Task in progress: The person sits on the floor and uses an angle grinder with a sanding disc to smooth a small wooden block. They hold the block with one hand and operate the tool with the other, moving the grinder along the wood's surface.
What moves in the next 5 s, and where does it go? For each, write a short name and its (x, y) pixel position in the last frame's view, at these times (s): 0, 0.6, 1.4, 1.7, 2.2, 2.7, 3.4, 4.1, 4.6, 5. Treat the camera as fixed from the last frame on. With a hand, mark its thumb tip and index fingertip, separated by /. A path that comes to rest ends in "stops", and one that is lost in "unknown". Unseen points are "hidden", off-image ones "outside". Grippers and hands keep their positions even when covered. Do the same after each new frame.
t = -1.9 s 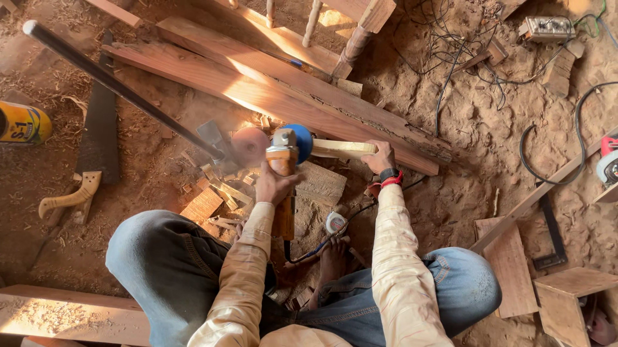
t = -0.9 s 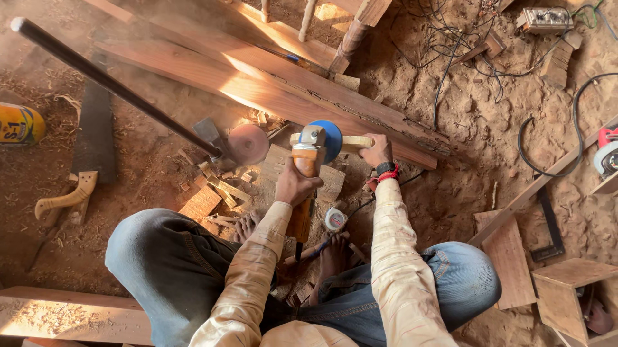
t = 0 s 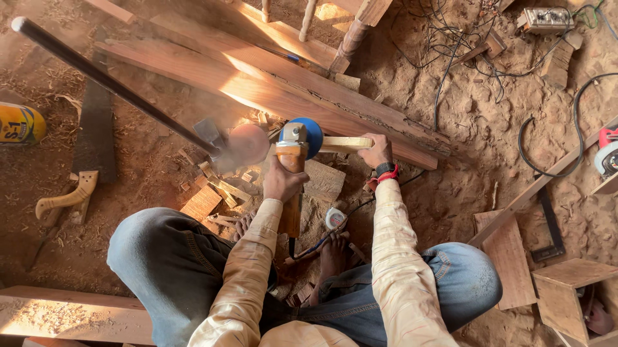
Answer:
orange angle grinder with blue sanding disc: (291, 158) (287, 158) (304, 159) (290, 158) (292, 158) (271, 155) (311, 160) (303, 158) (310, 162) (301, 159)
small rounded wooden block: (330, 144) (329, 143) (339, 144) (330, 144) (331, 145) (327, 143) (347, 143) (339, 145) (344, 147) (337, 146)
left hand: (306, 176)/(284, 160) (302, 174)/(280, 156) (314, 179)/(292, 161) (304, 176)/(282, 158) (305, 176)/(283, 158) (290, 169)/(265, 159) (324, 179)/(303, 157) (316, 176)/(294, 158) (321, 181)/(299, 163) (315, 178)/(293, 159)

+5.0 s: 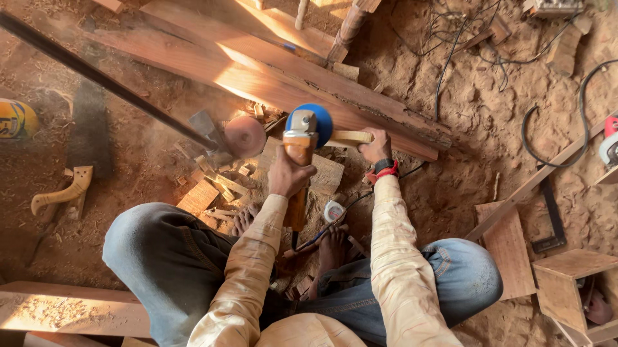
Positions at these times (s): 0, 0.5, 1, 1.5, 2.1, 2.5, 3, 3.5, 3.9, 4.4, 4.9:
orange angle grinder with blue sanding disc: (298, 150) (310, 152) (291, 150) (299, 145) (309, 152) (289, 150) (311, 146) (304, 149) (283, 148) (310, 146) (309, 150)
small rounded wooden block: (335, 137) (346, 137) (331, 137) (338, 136) (345, 136) (329, 134) (349, 135) (339, 135) (330, 136) (349, 135) (346, 135)
left hand: (313, 170)/(290, 151) (322, 173)/(300, 151) (304, 169)/(281, 150) (313, 164)/(290, 144) (321, 171)/(298, 153) (302, 169)/(278, 150) (322, 167)/(299, 149) (316, 168)/(294, 147) (301, 164)/(273, 145) (323, 166)/(301, 148) (322, 171)/(300, 152)

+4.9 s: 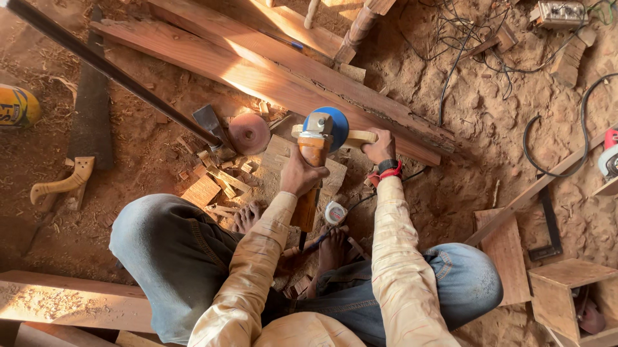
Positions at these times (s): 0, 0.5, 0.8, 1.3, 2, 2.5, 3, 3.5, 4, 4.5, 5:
orange angle grinder with blue sanding disc: (313, 150) (316, 150) (302, 149) (253, 139) (257, 138) (273, 145) (283, 149) stops
small rounded wooden block: (349, 137) (353, 137) (338, 137) (342, 139) (343, 137) (339, 137) stops
left hand: (325, 171)/(303, 152) (328, 170)/(306, 152) (315, 168)/(294, 148) (273, 150)/(246, 141) (278, 151)/(253, 143) (294, 159)/(265, 147) (301, 165)/(275, 150) stops
right hand: (363, 143)/(365, 130) (361, 143)/(366, 127) (361, 143)/(362, 129) (365, 155)/(376, 143) (370, 152)/(375, 141) (366, 148)/(373, 128) (367, 143)/(368, 129) stops

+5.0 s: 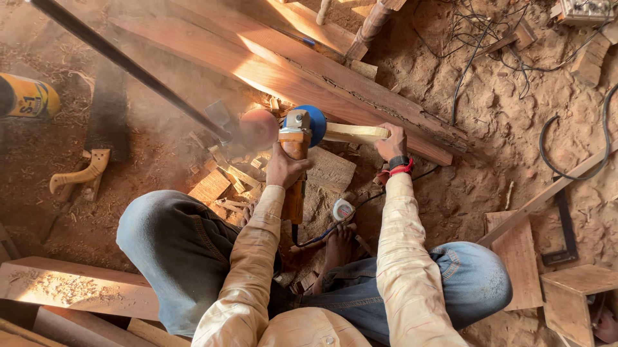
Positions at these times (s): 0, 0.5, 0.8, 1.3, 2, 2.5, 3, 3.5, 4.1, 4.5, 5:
orange angle grinder with blue sanding disc: (294, 146) (322, 150) (329, 148) (319, 148) (324, 145) (317, 147) (312, 143) (320, 147) (327, 144) (312, 144) (328, 143)
small rounded wooden block: (346, 132) (360, 132) (368, 132) (356, 133) (363, 133) (353, 132) (351, 133) (356, 133) (366, 132) (346, 134) (367, 132)
left hand: (311, 162)/(285, 142) (333, 170)/(311, 150) (340, 169)/(319, 150) (331, 168)/(310, 148) (336, 166)/(314, 147) (329, 167)/(308, 147) (326, 164)/(305, 146) (333, 166)/(311, 146) (338, 165)/(316, 146) (322, 165)/(302, 146) (339, 165)/(317, 146)

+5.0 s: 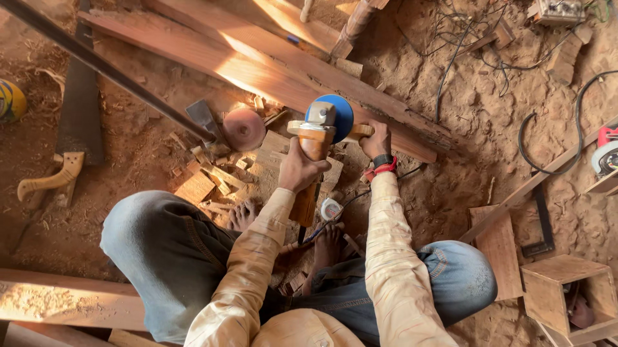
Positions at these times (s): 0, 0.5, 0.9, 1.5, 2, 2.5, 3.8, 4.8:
orange angle grinder with blue sanding disc: (314, 143) (296, 144) (311, 148) (277, 143) (304, 146) (305, 149) (306, 144) (300, 146)
small rounded wooden block: (352, 130) (333, 131) (345, 132) (331, 131) (339, 134) (340, 134) (343, 132) (334, 133)
left hand: (326, 165)/(303, 145) (312, 164)/(289, 143) (323, 168)/(299, 149) (298, 161)/(270, 144) (315, 167)/(293, 147) (315, 169)/(294, 150) (316, 164)/(295, 144) (312, 167)/(290, 149)

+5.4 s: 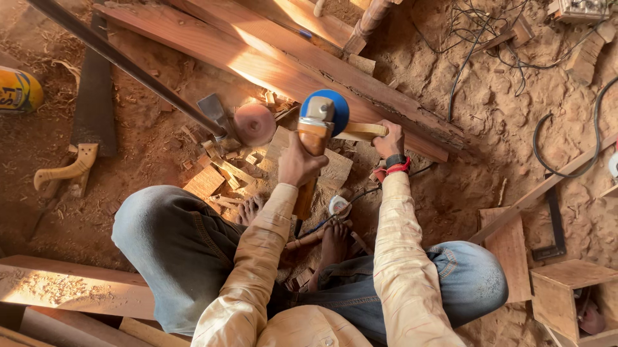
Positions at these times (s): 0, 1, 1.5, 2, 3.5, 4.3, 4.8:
orange angle grinder with blue sanding disc: (313, 136) (262, 136) (264, 135) (265, 135) (307, 116) (303, 114) (318, 117)
small rounded wooden block: (350, 129) (346, 131) (344, 135) (334, 140) (360, 112) stops
left hand: (322, 158)/(302, 140) (282, 149)/(255, 141) (285, 150)/(258, 141) (290, 148)/(262, 137) (321, 135)/(298, 115) (318, 131)/(294, 112) (327, 138)/(308, 119)
right hand: (376, 135)/(375, 121) (372, 144)/(387, 136) (368, 149)/(383, 128) (349, 155)/(356, 147) (389, 126)/(390, 110) stops

